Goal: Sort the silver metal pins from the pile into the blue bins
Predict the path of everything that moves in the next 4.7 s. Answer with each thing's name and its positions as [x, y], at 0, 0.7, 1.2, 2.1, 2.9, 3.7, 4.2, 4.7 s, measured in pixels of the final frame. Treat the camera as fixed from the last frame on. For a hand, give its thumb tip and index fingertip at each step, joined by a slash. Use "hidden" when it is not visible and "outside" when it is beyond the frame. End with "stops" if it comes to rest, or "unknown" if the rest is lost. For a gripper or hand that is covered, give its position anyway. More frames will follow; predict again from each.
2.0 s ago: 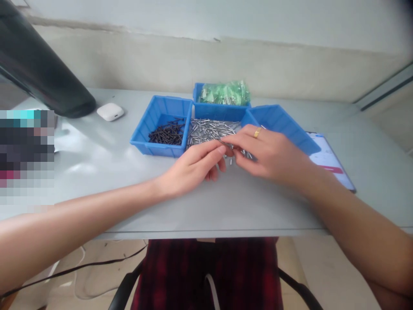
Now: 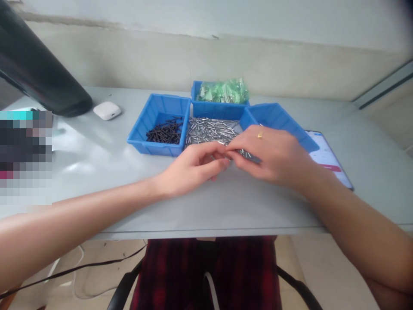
white earbud charging case: [107, 110] [107, 110] [107, 110] [107, 110] hidden [125, 90] [209, 127] [225, 137]
silver metal pin: [228, 153] [227, 144] [227, 150] [233, 139] [229, 142] [229, 142] [225, 147] [233, 144]
left hand: [232, 162]/[231, 166] [229, 146]/[227, 160] [233, 151]/[226, 171] [123, 71]/[112, 80] [133, 110]/[110, 103] [134, 100]/[134, 97] [221, 132]/[224, 116] [222, 136]/[214, 137]
right hand: [237, 154]/[227, 154] [241, 149]/[226, 146] [237, 153]/[226, 155] [241, 142]/[231, 144] [238, 144]/[232, 148] [238, 146]/[230, 149] [226, 157]/[219, 160] [233, 154]/[221, 162]

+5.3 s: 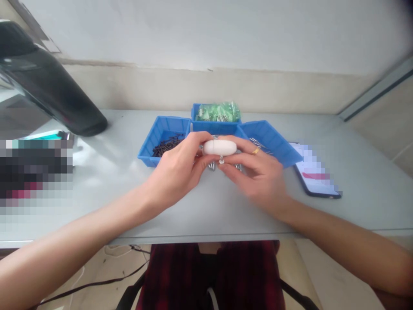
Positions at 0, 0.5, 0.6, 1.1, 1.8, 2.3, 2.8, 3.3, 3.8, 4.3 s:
white earbud charging case: [220, 147] [181, 120] [162, 111] [128, 129] [105, 143] stops
silver metal pin: [221, 160] [223, 162] [225, 157] [234, 138] [228, 149] [226, 140] [229, 145] [234, 145] [223, 156] [224, 149]
left hand: [215, 157]/[211, 144] [175, 130]/[173, 124] [160, 120]/[155, 113] [139, 128]/[124, 131] [134, 120]/[114, 126] [226, 149]/[229, 144] [224, 156]/[225, 154] [221, 156]/[222, 161] [220, 161]/[219, 163] [218, 156]/[219, 156]
right hand: [222, 165]/[213, 165] [227, 167]/[217, 168] [229, 161]/[219, 161] [238, 141]/[233, 143] [233, 152]/[230, 156] [233, 145]/[229, 145] [230, 148]/[226, 148] [230, 150]/[224, 143] [226, 160]/[218, 159] [229, 150]/[227, 150]

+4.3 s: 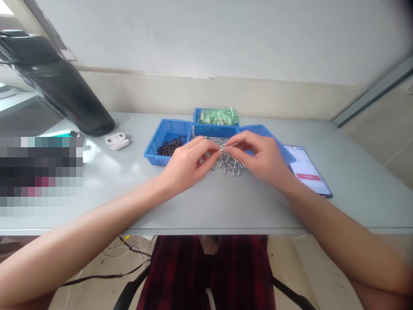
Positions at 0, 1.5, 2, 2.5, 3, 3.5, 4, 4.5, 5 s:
silver metal pin: [223, 148] [272, 131] hidden hidden hidden hidden hidden hidden hidden
right hand: [228, 149]/[225, 149] [259, 129]/[256, 131] [253, 129]/[249, 130] [248, 132]/[243, 134] [240, 141]/[236, 142] [221, 167]/[216, 168] [219, 166]/[215, 167] [220, 165]/[218, 165] [219, 166]/[214, 167]

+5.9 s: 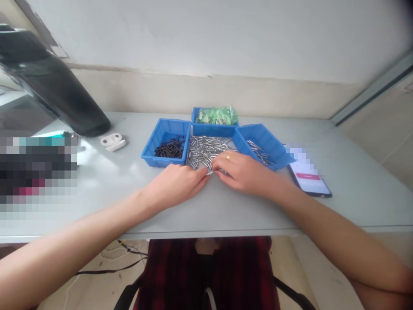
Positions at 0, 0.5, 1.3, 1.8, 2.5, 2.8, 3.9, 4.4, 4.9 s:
silver metal pin: [210, 172] [211, 162] [211, 172] [219, 161] [216, 166] [215, 167] [223, 160] stops
left hand: [207, 179]/[197, 180] [206, 164]/[205, 165] [209, 176]/[204, 179] [205, 171]/[207, 169] [208, 166]/[207, 165] [209, 169]/[212, 165] [209, 170]/[210, 168] [207, 159]/[204, 160] [207, 160]/[204, 161]
right hand: [217, 172]/[214, 173] [219, 167]/[213, 167] [213, 179]/[211, 173] [225, 161]/[222, 162] [220, 170]/[218, 171] [220, 172]/[217, 171] [228, 162]/[226, 163] [228, 164]/[225, 167] [228, 165]/[225, 168]

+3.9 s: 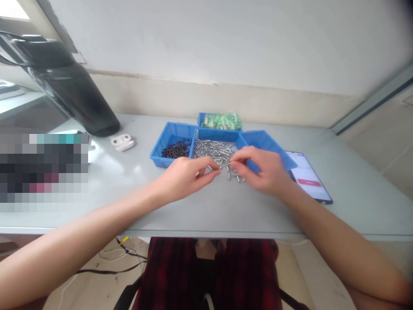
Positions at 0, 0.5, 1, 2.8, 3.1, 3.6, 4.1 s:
left hand: [216, 172]/[216, 170] [215, 162]/[211, 162] [214, 162]/[211, 163] unknown
right hand: [234, 165]/[232, 166] [233, 167]/[230, 169] [233, 168]/[230, 171] [254, 140]/[257, 141] [250, 144]/[249, 144] [248, 147]/[248, 148] [251, 143]/[248, 144]

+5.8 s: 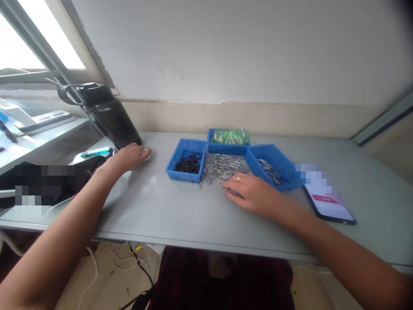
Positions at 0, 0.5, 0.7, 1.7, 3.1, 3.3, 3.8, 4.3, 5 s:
white earbud charging case: [147, 156] [147, 156] [147, 156] [147, 156] [140, 179] [137, 185] [148, 189] [150, 177] [145, 181]
white earbud: hidden hidden [134, 144] [154, 143] [125, 135] [124, 178] hidden hidden hidden
left hand: [151, 152]/[144, 158] [144, 149]/[147, 150] [135, 140]/[140, 138] [134, 150]/[151, 146] [143, 190]/[126, 186] [141, 197]/[123, 191] [151, 201]/[143, 189] [154, 187]/[148, 185] [153, 184]/[137, 193]
right hand: [229, 193]/[224, 192] [229, 191]/[222, 189] [228, 191]/[220, 189] [155, 145]/[156, 144] [127, 136]/[131, 135] [133, 177]/[126, 176] [146, 182]/[130, 184] [145, 165]/[127, 163] [146, 174]/[153, 175]

